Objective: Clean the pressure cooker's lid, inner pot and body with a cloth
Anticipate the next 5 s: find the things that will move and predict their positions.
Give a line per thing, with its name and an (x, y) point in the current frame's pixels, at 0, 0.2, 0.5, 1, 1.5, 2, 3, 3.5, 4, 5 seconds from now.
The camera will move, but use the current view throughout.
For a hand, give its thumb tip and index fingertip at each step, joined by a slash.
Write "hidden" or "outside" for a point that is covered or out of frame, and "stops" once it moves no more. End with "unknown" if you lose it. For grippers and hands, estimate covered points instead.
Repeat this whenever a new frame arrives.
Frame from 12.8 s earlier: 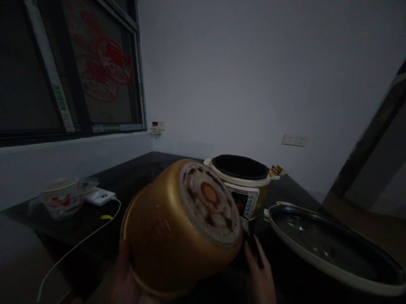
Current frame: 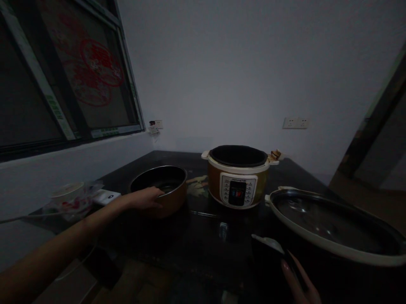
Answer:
black and white cloth: hidden hidden (276, 262) (242, 240) (235, 243) (224, 236) (230, 253) (232, 255) (231, 258) (255, 231)
pressure cooker lid: (333, 225) (333, 225) (333, 225) (333, 225) (333, 225) (333, 225) (320, 221) (328, 234) (327, 256) (286, 265)
left hand: (160, 208)/(165, 204) (160, 207)/(167, 198) (160, 205)/(171, 186) (246, 264)/(236, 225) (223, 235)/(224, 228) (205, 244)/(206, 235) (226, 245)/(229, 240) (230, 249)/(232, 242) (229, 250)/(232, 244) (253, 251)/(264, 227)

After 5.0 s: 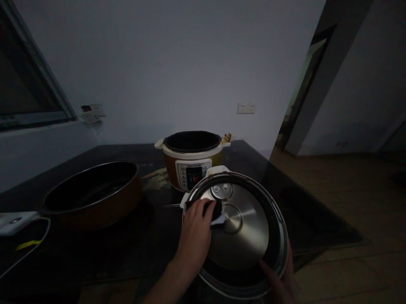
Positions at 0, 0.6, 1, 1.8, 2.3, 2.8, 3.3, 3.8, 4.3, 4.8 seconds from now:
black and white cloth: (208, 211) (210, 204) (205, 219) (217, 207) (222, 214) (231, 199) (246, 247) (210, 255) (202, 205) (210, 252)
pressure cooker lid: (235, 230) (232, 230) (231, 232) (231, 230) (231, 231) (230, 230) (228, 230) stops
left hand: (206, 229)/(215, 205) (224, 217)/(219, 193) (218, 242)/(214, 216) (230, 226)/(226, 200) (238, 237)/(233, 206) (254, 222)/(240, 193) (262, 283)/(262, 247) (220, 288)/(220, 256) (202, 219)/(204, 204) (225, 292)/(226, 262)
right hand: (262, 255)/(283, 236) (257, 257)/(278, 235) (256, 255)/(279, 236) (254, 256)/(276, 236) (256, 256)/(276, 238) (258, 254)/(276, 236) (261, 255)/(272, 241) stops

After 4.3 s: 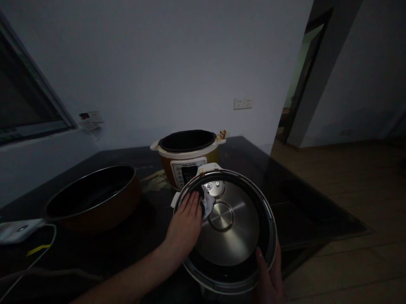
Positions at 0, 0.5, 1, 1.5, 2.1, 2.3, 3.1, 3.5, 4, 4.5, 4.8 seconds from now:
black and white cloth: (199, 203) (208, 248) (240, 225) (217, 208) (213, 243) (229, 231) (220, 240) (207, 212) (222, 215) (220, 206) (208, 198)
left hand: (199, 217)/(201, 202) (223, 287)/(225, 257) (255, 259)/(259, 232) (223, 229)/(230, 206) (215, 284)/(233, 255) (235, 265)/(247, 238) (226, 271)/(238, 241) (221, 236)/(222, 209) (231, 244)/(236, 215) (232, 234)/(234, 206) (223, 221)/(218, 194)
right hand: (258, 248)/(271, 233) (257, 252)/(270, 233) (256, 257)/(271, 235) (255, 259)/(266, 237) (257, 250)/(270, 232) stops

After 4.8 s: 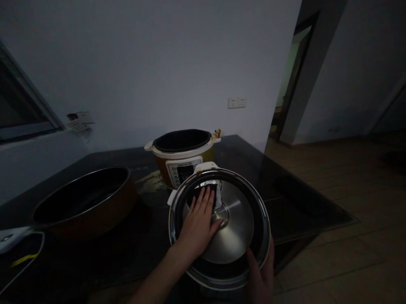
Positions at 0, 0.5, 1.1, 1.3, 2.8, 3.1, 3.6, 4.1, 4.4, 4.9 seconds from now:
black and white cloth: (204, 197) (205, 197) (197, 197) (198, 201) (225, 196) (225, 196) (228, 231) (213, 209) (202, 224) (222, 214)
left hand: (220, 219)/(214, 193) (221, 220)/(217, 194) (214, 213)/(203, 190) (212, 220)/(204, 196) (237, 216)/(238, 193) (238, 219)/(239, 195) (233, 260)/(243, 237) (218, 229)/(226, 207) (211, 247)/(215, 219) (230, 236)/(237, 213)

